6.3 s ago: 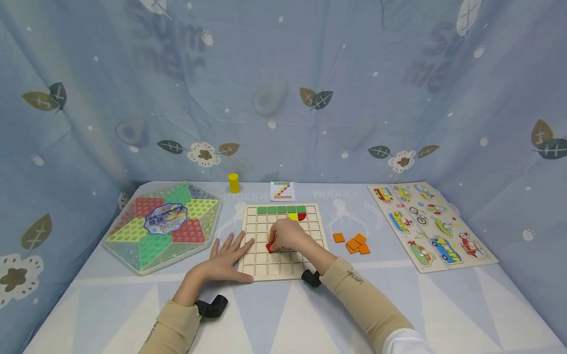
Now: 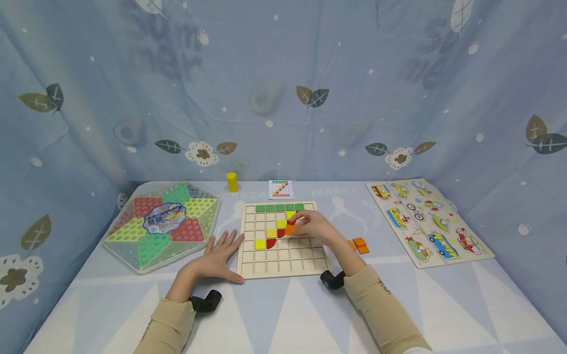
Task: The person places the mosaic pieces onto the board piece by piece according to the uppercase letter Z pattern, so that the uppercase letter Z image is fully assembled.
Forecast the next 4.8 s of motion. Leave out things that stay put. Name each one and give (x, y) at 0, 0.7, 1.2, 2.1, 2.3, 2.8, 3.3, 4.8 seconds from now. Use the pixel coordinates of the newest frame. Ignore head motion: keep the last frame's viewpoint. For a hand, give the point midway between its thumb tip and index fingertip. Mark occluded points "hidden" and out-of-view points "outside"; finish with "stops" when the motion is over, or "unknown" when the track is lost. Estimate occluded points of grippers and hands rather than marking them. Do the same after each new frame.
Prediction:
orange square mosaic piece: (290, 229) (258, 255) stops
orange square mosaic piece: (351, 244) (351, 244) (351, 244) (350, 244) (345, 238) (289, 241) (272, 252) (272, 255)
right hand: (289, 229) (257, 253) (264, 250) (346, 247) (339, 238) (288, 240) (269, 251) (346, 248)

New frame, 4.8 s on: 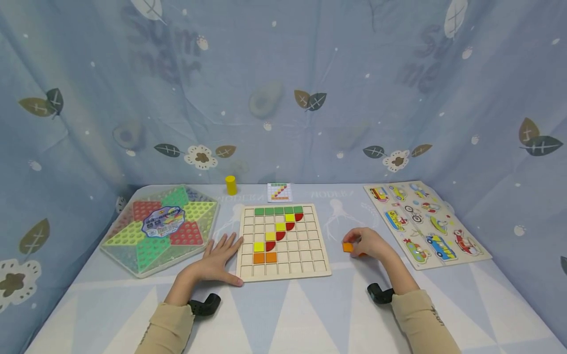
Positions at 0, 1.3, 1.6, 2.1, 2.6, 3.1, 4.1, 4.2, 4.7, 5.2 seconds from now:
orange square mosaic piece: (348, 247) (282, 255) stops
orange square mosaic piece: (361, 242) (361, 242) (361, 242) (363, 242) (364, 242) (325, 237) (295, 256) stops
right hand: (345, 250) (279, 254) (280, 255) (324, 236) (361, 245) (324, 237) (294, 251) (301, 247) (352, 256) unknown

